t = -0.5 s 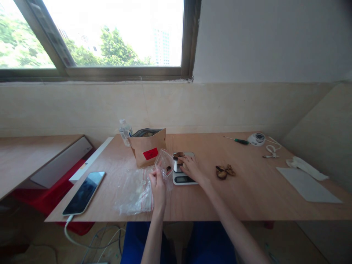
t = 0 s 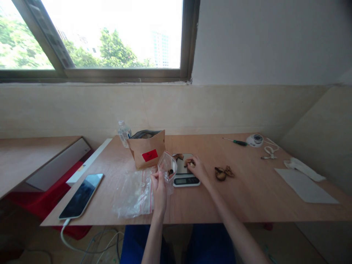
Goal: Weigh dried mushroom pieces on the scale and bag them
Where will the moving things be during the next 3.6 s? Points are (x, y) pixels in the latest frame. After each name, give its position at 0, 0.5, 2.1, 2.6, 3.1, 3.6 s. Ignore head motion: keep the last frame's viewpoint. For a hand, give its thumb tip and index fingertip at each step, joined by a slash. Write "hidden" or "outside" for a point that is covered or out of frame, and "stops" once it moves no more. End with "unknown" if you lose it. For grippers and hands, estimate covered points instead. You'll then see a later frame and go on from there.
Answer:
clear plastic zip bag: (167, 169) (171, 174) (168, 179) (174, 183) (186, 178) (185, 184)
brown dried mushroom pieces: (188, 162) (180, 159) hidden hidden hidden hidden
brown dried mushroom pieces: (178, 156) hidden (169, 169) hidden hidden hidden
left hand: (161, 172)/(163, 175) (165, 172)/(167, 177) (161, 173)/(161, 175) (165, 174)/(164, 178) (174, 176)/(180, 173) (173, 176)/(175, 179)
right hand: (189, 164)/(187, 162) (173, 158)/(170, 153) (171, 162)/(163, 160) (182, 162)/(174, 160) (197, 161)/(193, 163) (200, 169)/(196, 175)

